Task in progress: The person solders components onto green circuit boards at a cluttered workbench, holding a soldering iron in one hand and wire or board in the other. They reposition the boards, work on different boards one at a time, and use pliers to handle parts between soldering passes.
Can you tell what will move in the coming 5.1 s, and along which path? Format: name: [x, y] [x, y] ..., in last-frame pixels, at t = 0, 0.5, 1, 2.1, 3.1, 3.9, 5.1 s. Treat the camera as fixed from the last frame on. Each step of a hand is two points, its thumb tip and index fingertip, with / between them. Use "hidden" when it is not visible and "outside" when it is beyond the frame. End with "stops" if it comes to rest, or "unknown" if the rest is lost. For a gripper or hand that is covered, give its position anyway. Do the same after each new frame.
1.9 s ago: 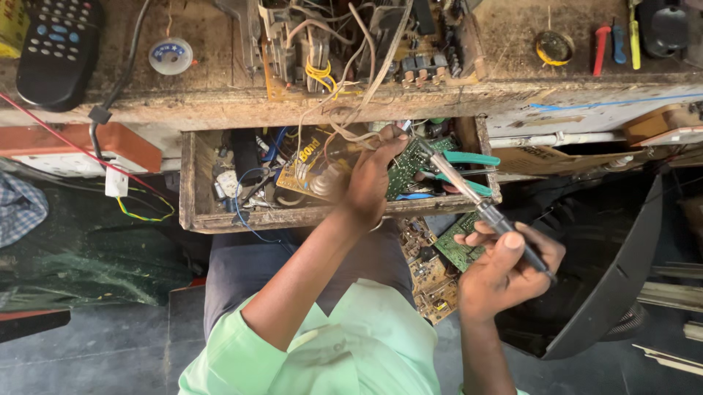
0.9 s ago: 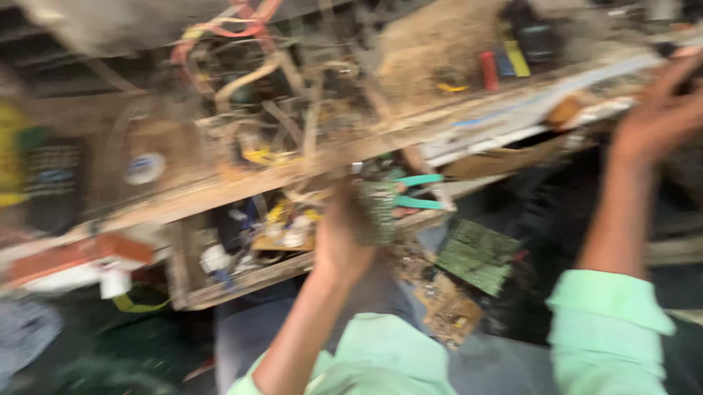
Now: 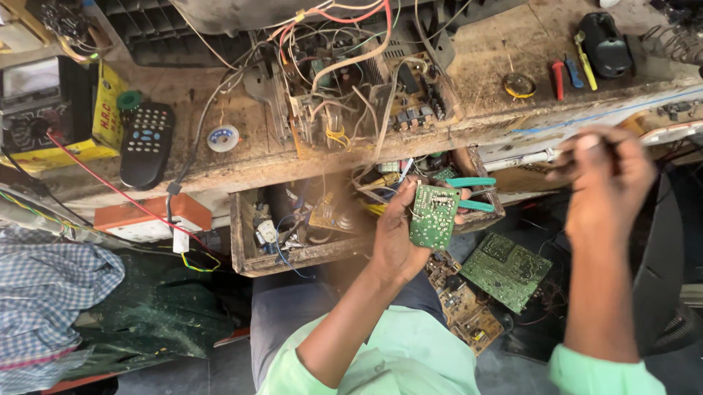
soldering iron: outside [654, 78] [654, 78] [654, 78] [654, 78] [654, 78] hidden
small green circuit board: [434, 216] [406, 225] [388, 231] [396, 217] [391, 218] [359, 173] hidden
ribbon cable with white connector: [376, 159] [376, 159] [376, 159] [345, 176] [366, 175] [424, 147] [394, 216]
left hand: [409, 185]/[427, 184] [384, 193]/[397, 194] [372, 200]/[383, 201] [374, 182]/[383, 184] [374, 181]/[380, 182] [393, 163]/[399, 171] [385, 229]/[383, 218]
right hand: [585, 140]/[587, 139] [427, 220]/[436, 194] [397, 233]/[400, 206] [405, 207]/[410, 182] [386, 187]/[388, 173] [462, 121]/[463, 116] [408, 218]/[409, 211]

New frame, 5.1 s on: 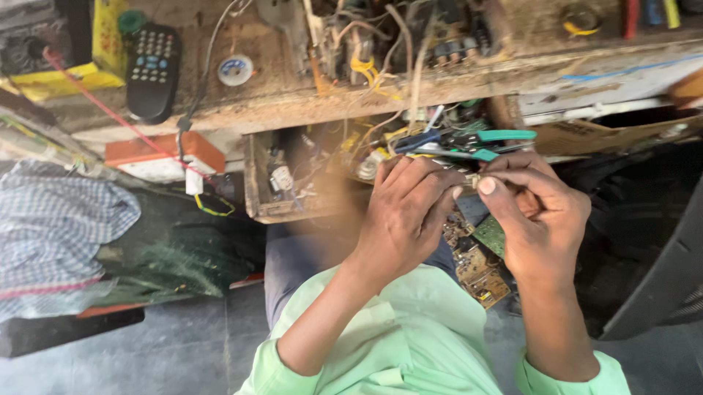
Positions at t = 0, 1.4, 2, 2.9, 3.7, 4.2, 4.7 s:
small green circuit board: hidden [416, 150] hidden hidden hidden hidden [463, 123]
ribbon cable with white connector: [467, 181] [431, 51] [367, 18] [428, 108] [418, 78] [382, 123] [404, 126]
left hand: [455, 195]/[455, 182] [398, 39]/[400, 64] [335, 17]/[346, 47] [425, 106]/[416, 116] [404, 74]/[405, 87] [371, 126]/[369, 125] [395, 131]/[394, 133]
right hand: [482, 183]/[484, 176] [440, 157]/[442, 153] [403, 173]/[422, 123] [394, 67]/outside [355, 167]/[367, 137] [496, 161]/[486, 159] [462, 133]/[463, 110]

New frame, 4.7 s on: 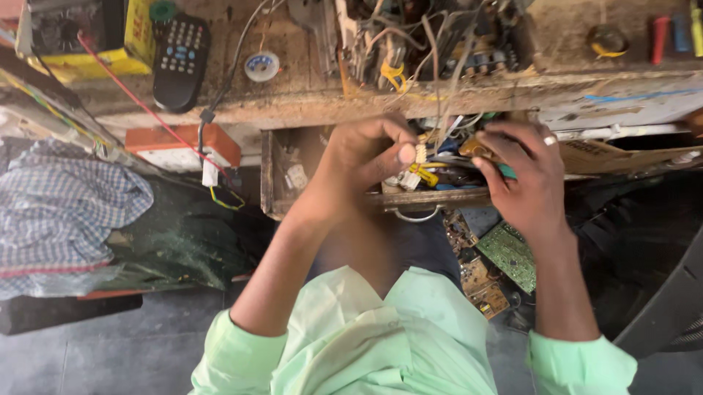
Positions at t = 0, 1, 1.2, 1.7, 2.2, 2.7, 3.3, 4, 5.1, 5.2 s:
small green circuit board: [479, 149] [473, 194] [493, 177] [501, 186] [509, 181] [518, 186] [510, 182] [515, 181] [494, 180] [494, 181]
ribbon cable with white connector: [423, 151] [419, 115] [421, 144] [435, 188] [449, 194] [477, 200] [476, 208] [464, 181] [434, 152] [433, 154]
left hand: [414, 155]/[412, 156] [405, 116]/[403, 115] [410, 141]/[409, 142] [426, 185]/[424, 178] [435, 200]/[438, 188] [469, 205]/[465, 189] [467, 213]/[464, 197] [454, 186]/[424, 181] [461, 177]/[450, 184] [461, 178]/[454, 184]
right hand: [477, 159]/[480, 137] [497, 187]/[467, 178] [528, 178]/[497, 170] [532, 183]/[507, 179] [544, 180]/[510, 176] [547, 195]/[525, 154] [499, 219]/[497, 193] [512, 215]/[531, 154] [527, 187]/[502, 167] [526, 186]/[501, 169]

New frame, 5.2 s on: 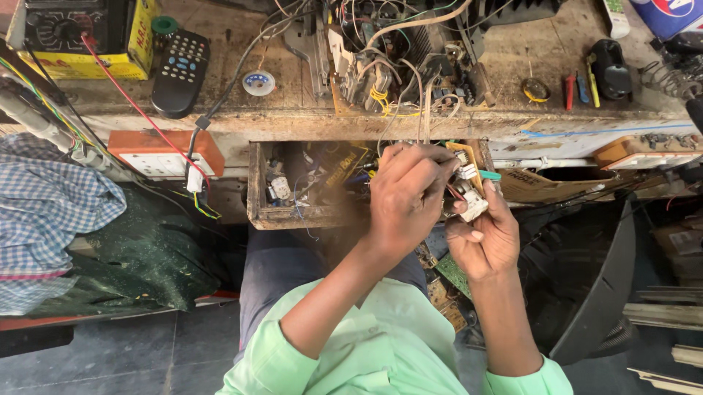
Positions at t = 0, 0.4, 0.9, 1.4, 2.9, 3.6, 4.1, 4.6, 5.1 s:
small green circuit board: [469, 181] [467, 180] [467, 181] [467, 182] [473, 171] [472, 186] [466, 175] [454, 182] hidden
ribbon cable with white connector: [431, 148] [426, 142] [424, 129] [425, 116] [450, 129] [448, 132] [449, 130] [432, 129] [436, 131]
left hand: [451, 168]/[447, 171] [452, 169]/[448, 168] [453, 163]/[441, 164] [449, 165]/[447, 151] [457, 169]/[475, 147] [454, 170]/[470, 154] [451, 172]/[473, 155] [448, 173]/[467, 154] [447, 176]/[470, 160]
right hand: [494, 185]/[475, 170] [491, 182]/[462, 173] [489, 182]/[465, 172] [487, 184]/[467, 171] [471, 175]/[483, 156] [466, 177]/[480, 158] [471, 178]/[481, 159] [461, 181]/[469, 160] [457, 186]/[465, 175]

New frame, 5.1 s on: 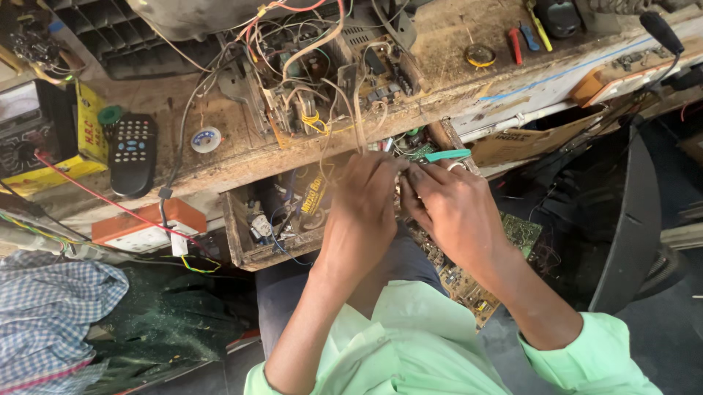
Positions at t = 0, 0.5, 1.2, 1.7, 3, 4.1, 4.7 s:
small green circuit board: hidden hidden hidden hidden [392, 188] [385, 201] [388, 199]
ribbon cable with white connector: [362, 146] [366, 142] [373, 141] [375, 133] [380, 139] stops
left hand: [389, 185]/[403, 164] [397, 187]/[413, 158] [401, 185]/[416, 164] [403, 186]/[414, 159] [371, 198]/[367, 189] [357, 201]/[362, 201] [357, 199]/[362, 200]
right hand: [408, 189]/[412, 175] [413, 190]/[417, 174] [417, 190]/[422, 183] [413, 188]/[422, 180] [381, 205]/[394, 169] [375, 215]/[386, 189] [378, 212]/[390, 183]

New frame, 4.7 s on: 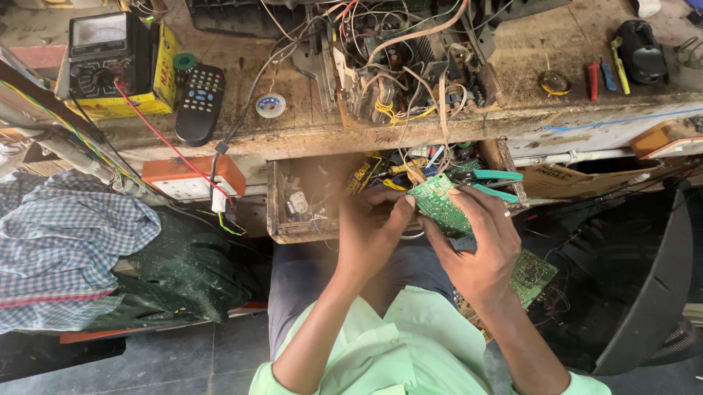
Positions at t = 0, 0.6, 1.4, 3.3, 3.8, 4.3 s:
small green circuit board: [442, 205] [441, 196] [421, 178] [450, 168] stops
ribbon cable with white connector: [447, 148] [440, 141] [427, 134] [455, 116] [458, 102] [452, 119]
left hand: [409, 199]/[412, 201] [412, 196]/[415, 193] [404, 174]/[404, 175] unknown
right hand: [428, 217]/[453, 190] [423, 208]/[453, 179] [404, 193]/[426, 169] [434, 183]/[467, 152] [433, 181]/[461, 149] [434, 178]/[465, 145]

